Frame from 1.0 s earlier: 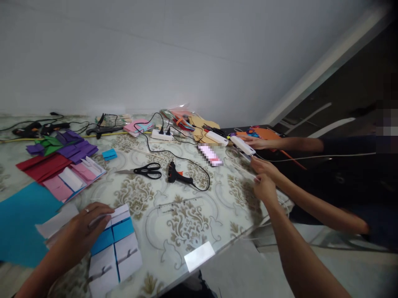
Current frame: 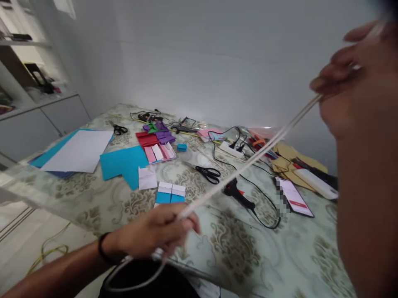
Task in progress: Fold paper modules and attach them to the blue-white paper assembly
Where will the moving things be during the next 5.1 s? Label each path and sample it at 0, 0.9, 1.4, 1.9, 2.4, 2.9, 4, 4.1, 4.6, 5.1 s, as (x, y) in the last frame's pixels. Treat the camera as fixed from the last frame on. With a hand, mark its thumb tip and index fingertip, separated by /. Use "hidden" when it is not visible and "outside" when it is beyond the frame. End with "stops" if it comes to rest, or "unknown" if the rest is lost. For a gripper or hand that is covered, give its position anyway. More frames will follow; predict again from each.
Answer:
white cable: (230, 178) (103, 111) (113, 124) (122, 135) stops
blue-white folded paper assembly: (170, 201) (170, 201) (170, 201) (170, 201) (170, 201) (182, 210) (188, 203) stops
left hand: (196, 221)/(194, 234) (109, 108)/(106, 115) unknown
right hand: (247, 74)/(226, 79) (178, 209)/(171, 210) (232, 233)/(221, 235) (204, 217)/(195, 218) (191, 213)/(185, 212) (192, 193)/(193, 200) (196, 188)/(204, 202) stops

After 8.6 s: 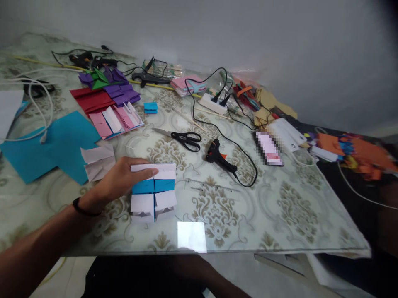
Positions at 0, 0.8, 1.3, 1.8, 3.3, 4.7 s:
blue-white folded paper assembly: (154, 191) (160, 196) (163, 205) (164, 195) (162, 187) (159, 171)
left hand: (160, 169)/(145, 180) (163, 175)/(149, 185) (166, 182)/(163, 187) (166, 182)/(162, 191) (157, 168)/(156, 183) (169, 189)/(170, 164)
right hand: (168, 266)/(156, 255) (171, 174)/(177, 181) (168, 181)/(183, 191) (172, 177)/(183, 189) (175, 171)/(178, 185) (165, 188)/(162, 190)

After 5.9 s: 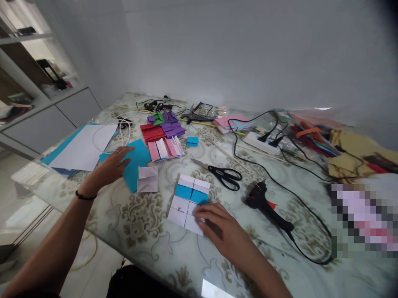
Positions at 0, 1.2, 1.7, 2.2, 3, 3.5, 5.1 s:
small blue paper sheet: (134, 170) (190, 109) (225, 118) (242, 133) (265, 119) (261, 130) (232, 161)
left hand: (132, 159)/(136, 149) (163, 103)/(161, 104) (193, 106)/(186, 116) unknown
right hand: (199, 221)/(193, 219) (224, 188)/(223, 166) (243, 142)/(234, 127) (269, 145)/(262, 140) (296, 142)/(263, 147) (276, 139)/(265, 153) (238, 143)/(226, 143)

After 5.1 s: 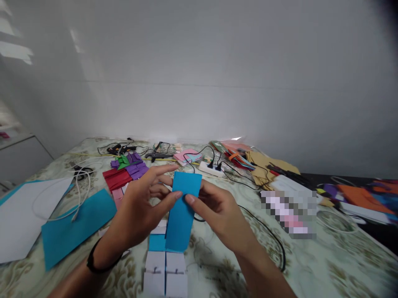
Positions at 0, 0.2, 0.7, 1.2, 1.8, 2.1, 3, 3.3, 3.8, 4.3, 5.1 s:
small blue paper sheet: (183, 211) (183, 213) (175, 213) (169, 209) (167, 209) (167, 209) (166, 210) (166, 210) (166, 209) (180, 216) (187, 225)
left hand: (180, 192)/(180, 167) (179, 192)/(180, 167) (168, 187)/(172, 168) (163, 186)/(166, 167) (161, 186)/(164, 167) (160, 186)/(165, 167) (160, 186)/(165, 168) (160, 186)/(166, 168) (160, 185)/(166, 168) (172, 193)/(180, 177) (183, 198)/(188, 178)
right hand: (184, 194)/(178, 192) (184, 194)/(177, 191) (224, 172)/(214, 160) (267, 193)/(267, 189) (266, 197)/(267, 193) (273, 194)/(273, 190) unknown

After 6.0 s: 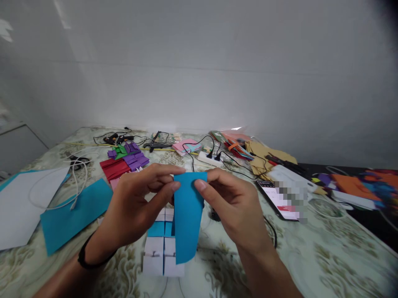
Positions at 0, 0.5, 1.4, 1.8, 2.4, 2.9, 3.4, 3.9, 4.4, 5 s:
small blue paper sheet: (189, 216) (191, 233) (193, 226) (187, 213) (185, 204) (184, 200) (181, 190) (178, 182) (173, 172) (169, 165)
left hand: (179, 185)/(187, 175) (181, 186)/(189, 176) (185, 196)/(197, 172) (182, 193)/(191, 167) (179, 189)/(187, 162) (180, 194)/(184, 153) (177, 188)/(176, 144) (177, 189)/(172, 139) (175, 184)/(167, 131) (172, 179)/(161, 128)
right hand: (194, 179)/(199, 194) (199, 175)/(205, 193) (202, 169)/(204, 184) (193, 175)/(207, 196) (187, 178)/(205, 201) (189, 178)/(207, 201) (188, 180)/(202, 200) (181, 186)/(199, 205) (179, 182)/(196, 204) (177, 188)/(192, 206)

